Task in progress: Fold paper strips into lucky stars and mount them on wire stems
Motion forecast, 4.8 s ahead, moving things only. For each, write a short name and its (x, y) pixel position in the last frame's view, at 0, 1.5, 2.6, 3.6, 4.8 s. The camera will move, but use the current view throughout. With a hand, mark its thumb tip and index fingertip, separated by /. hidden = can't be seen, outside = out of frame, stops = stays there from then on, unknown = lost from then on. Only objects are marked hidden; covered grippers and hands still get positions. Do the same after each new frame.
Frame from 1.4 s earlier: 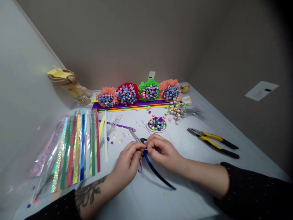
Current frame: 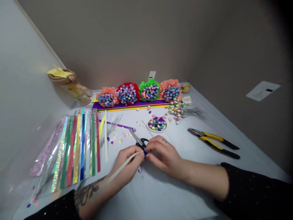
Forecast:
right hand: (149, 155)/(146, 152) (151, 153)/(152, 156) (148, 155)/(144, 153) (148, 152)/(151, 156) (151, 155)/(152, 159)

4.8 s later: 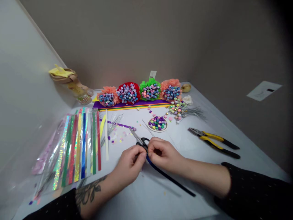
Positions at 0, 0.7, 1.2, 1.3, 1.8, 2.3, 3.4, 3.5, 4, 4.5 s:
left hand: (144, 153)/(145, 160) (143, 153)/(149, 150) (142, 152)/(147, 150) (142, 151)/(147, 150) (143, 152)/(145, 155) (144, 154)/(146, 158) (142, 151)/(143, 157) stops
right hand: (152, 154)/(153, 158) (148, 151)/(151, 156) (148, 152)/(149, 156) (148, 152)/(149, 156) (149, 151)/(149, 157) (150, 150)/(151, 156) (149, 153)/(149, 156) (148, 153)/(149, 154) (152, 152)/(151, 154) (151, 152)/(148, 150)

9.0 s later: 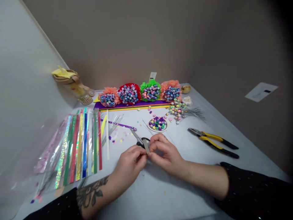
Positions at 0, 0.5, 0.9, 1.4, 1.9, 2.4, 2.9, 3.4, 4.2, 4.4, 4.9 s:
left hand: (144, 156)/(146, 160) (143, 152)/(144, 156) (146, 155)/(146, 158) (144, 151)/(146, 154) (146, 154)/(146, 158) (143, 150)/(145, 153) (144, 153)/(144, 159) (141, 150)/(141, 156) (144, 153)/(150, 148) (142, 153)/(149, 148) (144, 152)/(147, 148)

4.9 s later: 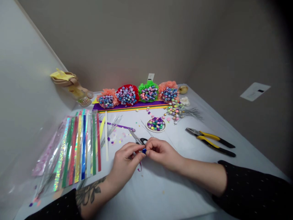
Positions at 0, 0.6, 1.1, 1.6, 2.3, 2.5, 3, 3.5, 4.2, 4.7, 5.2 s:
blue metallic paper strip: (144, 151) (145, 151) (146, 153) (146, 152) (146, 156) (147, 157) (146, 152) (145, 155) (146, 151) stops
left hand: (142, 152)/(145, 148) (142, 152)/(143, 156) (143, 154)/(144, 158) (143, 153)/(144, 160) (143, 153)/(142, 162) (144, 155)/(143, 163) (142, 153)/(143, 157) (141, 154)/(148, 153) (142, 153)/(143, 156) (144, 153)/(144, 155) (145, 154)/(143, 159)

